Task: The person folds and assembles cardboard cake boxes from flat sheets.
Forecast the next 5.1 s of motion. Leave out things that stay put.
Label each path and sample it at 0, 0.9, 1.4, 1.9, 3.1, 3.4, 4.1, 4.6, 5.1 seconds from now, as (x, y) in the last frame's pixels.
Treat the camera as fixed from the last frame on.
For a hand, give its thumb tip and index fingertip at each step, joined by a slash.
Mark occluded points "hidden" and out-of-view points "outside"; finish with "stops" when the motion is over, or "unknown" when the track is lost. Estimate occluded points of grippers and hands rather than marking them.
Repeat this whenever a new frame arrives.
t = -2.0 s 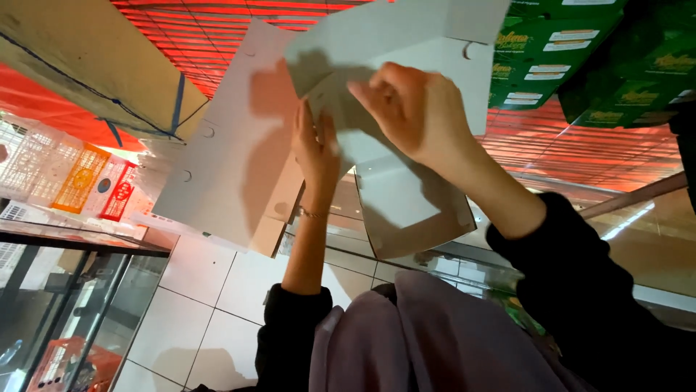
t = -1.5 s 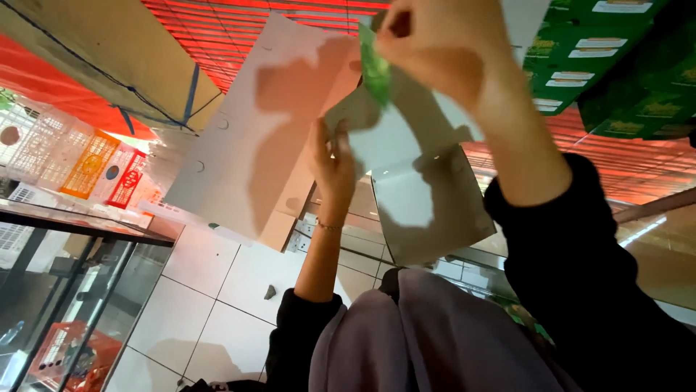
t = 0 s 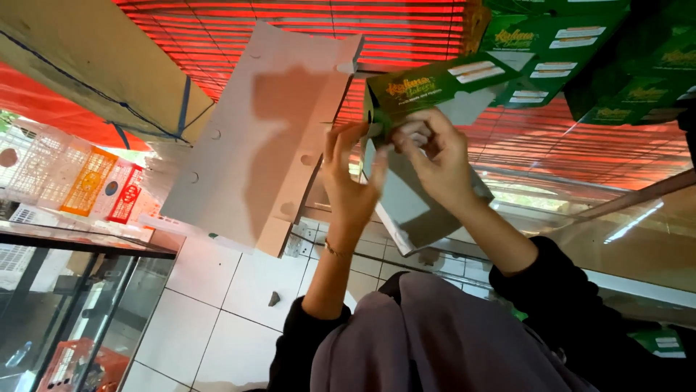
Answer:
green cardboard cake box: (430, 142) (398, 146) (396, 148) (377, 149) (385, 139) (385, 148) (400, 151) (420, 154) (417, 186)
left hand: (380, 148)/(366, 127) (325, 134)/(318, 127) (315, 122)/(305, 111) (434, 169)/(410, 138) (422, 165)/(417, 146) (413, 158)/(414, 151) (439, 157)/(445, 150) (369, 210)/(352, 199) (350, 177)/(358, 149)
right hand: (395, 142)/(398, 132) (438, 201)/(437, 190) (472, 154)/(491, 115) (440, 164)/(441, 117) (438, 164)/(444, 150) (446, 162)/(452, 150) (465, 158)/(481, 149) (475, 123)/(502, 93) (468, 167)/(461, 136)

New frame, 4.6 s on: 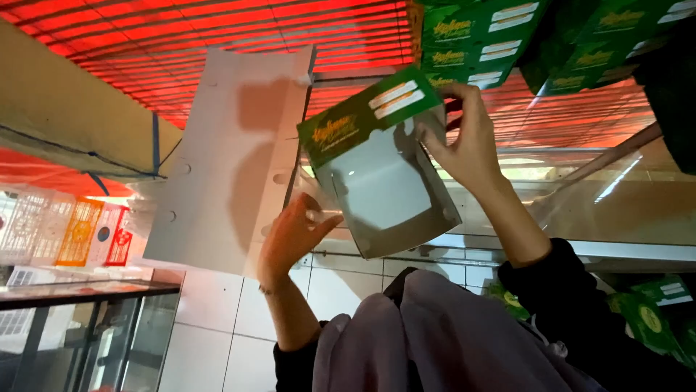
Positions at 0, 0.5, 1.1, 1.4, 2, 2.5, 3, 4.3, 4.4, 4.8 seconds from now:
green cardboard cake box: (378, 161) (388, 188) (394, 201) (395, 204) (398, 200) (427, 199) (655, 143) outside outside outside
left hand: (342, 221)/(326, 212) (322, 190)/(325, 162) (342, 221)/(336, 200) (360, 234)/(346, 204) (362, 231)/(346, 202) (387, 230)/(374, 194) (551, 246)/(529, 156) outside outside outside
right hand: (425, 123)/(444, 91) (433, 162)/(421, 134) (449, 205)/(450, 178) (431, 227)/(447, 188) (432, 226)/(446, 193) (461, 226)/(478, 195) outside outside outside outside

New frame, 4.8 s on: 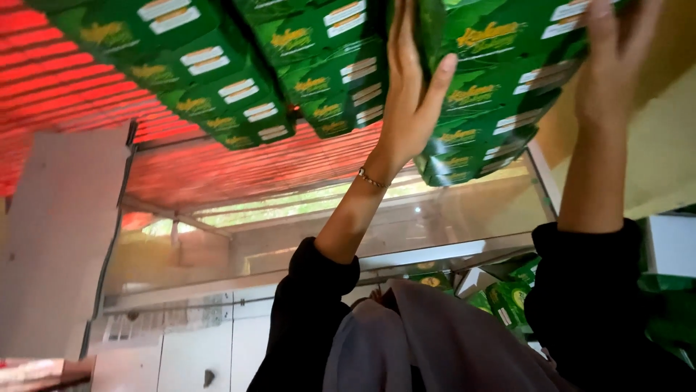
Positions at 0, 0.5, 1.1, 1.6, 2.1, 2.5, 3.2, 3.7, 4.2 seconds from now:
green cardboard cake box: (506, 22) (468, 26) (468, 26) hidden hidden hidden hidden hidden hidden
white cardboard box blank: (60, 242) (60, 242) (60, 242) (60, 242) (60, 242) (61, 244) (60, 244) (84, 231) (46, 233)
left hand: (448, 58)/(403, 8) (392, 97)/(354, 46) (208, 245)/(198, 222) (128, 312)/(110, 303) (149, 296)/(137, 293) (149, 294)/(144, 294) (129, 292)/(129, 297) (178, 272)/(151, 265) (193, 263)/(163, 260)

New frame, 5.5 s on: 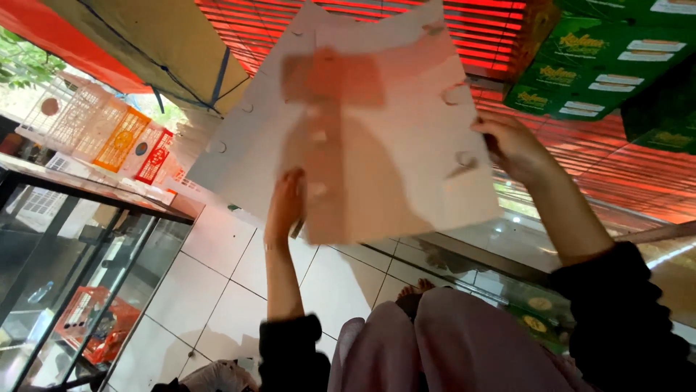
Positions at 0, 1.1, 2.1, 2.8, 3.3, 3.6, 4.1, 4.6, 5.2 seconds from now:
white cardboard box blank: (386, 131) (467, 156) (479, 147) (492, 153) (489, 149) (482, 150) (475, 147) (466, 150) (468, 155)
left hand: (300, 186)/(303, 174) (398, 230)/(407, 230) (443, 236)/(440, 237) (457, 238)/(450, 244) (458, 241)/(448, 243) (470, 249)/(448, 247) (443, 246)/(434, 244) (494, 264)/(480, 237) (462, 237)/(447, 231)
right hand: (476, 124)/(464, 120) (527, 181)/(526, 155) (471, 228)/(476, 212) (477, 241)/(471, 223) (472, 235)/(464, 219) (461, 237)/(453, 231) (454, 237)/(441, 224) (518, 218)/(510, 215) (490, 218)/(489, 213)

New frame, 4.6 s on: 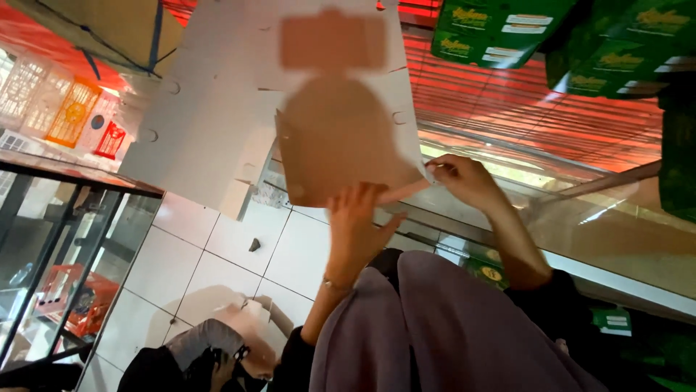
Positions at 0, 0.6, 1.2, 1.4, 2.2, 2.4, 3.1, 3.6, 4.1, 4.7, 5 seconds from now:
white cardboard box blank: (339, 98) (331, 103) (313, 110) (311, 112) (315, 114) (315, 114) (315, 124) (323, 134) (339, 136) (347, 133) (359, 148)
left hand: (395, 212)/(379, 187) (365, 190)/(350, 185) (348, 205)/(340, 177) (346, 204)/(338, 180) (364, 205)/(359, 178) (367, 203)/(361, 178) (381, 200)/(381, 184) (419, 205)/(411, 198) (345, 201)/(324, 198) (352, 200)/(346, 193) (328, 199)/(330, 199)
right hand: (433, 169)/(430, 167) (402, 171)/(404, 166) (362, 182)/(370, 163) (361, 183)/(370, 162) (376, 180)/(381, 160) (382, 173)/(386, 156) (387, 200)/(397, 164) (423, 195)/(421, 172) (452, 178)/(455, 143) (302, 190)/(312, 175) (331, 153)/(324, 143)

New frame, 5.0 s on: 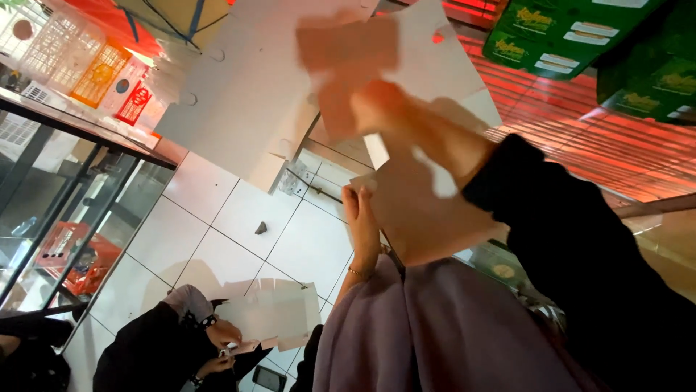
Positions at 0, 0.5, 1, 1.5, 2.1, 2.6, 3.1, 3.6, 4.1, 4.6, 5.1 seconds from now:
white cardboard box blank: (408, 142) (399, 124) (400, 129) (403, 131) (403, 131) (399, 127) (413, 126) (415, 123) stops
left hand: (366, 188)/(366, 189) (369, 167)/(368, 171) (376, 169)/(374, 171) (378, 168)/(370, 168) (382, 177)/(368, 171) (378, 177)/(369, 170) (427, 147)/(432, 124) (469, 111)/(489, 98) (468, 101)/(455, 102) (439, 122)/(436, 97) (454, 144)/(453, 131)
right hand: (382, 142)/(375, 131) (399, 174)/(387, 152) (399, 177)/(397, 161) (390, 164)/(385, 163) (384, 169)/(379, 169) (383, 172)/(378, 168) (470, 151)/(496, 137) (484, 150)/(491, 150) (497, 148)/(497, 146) (497, 146)/(500, 158) (469, 143)/(462, 151)

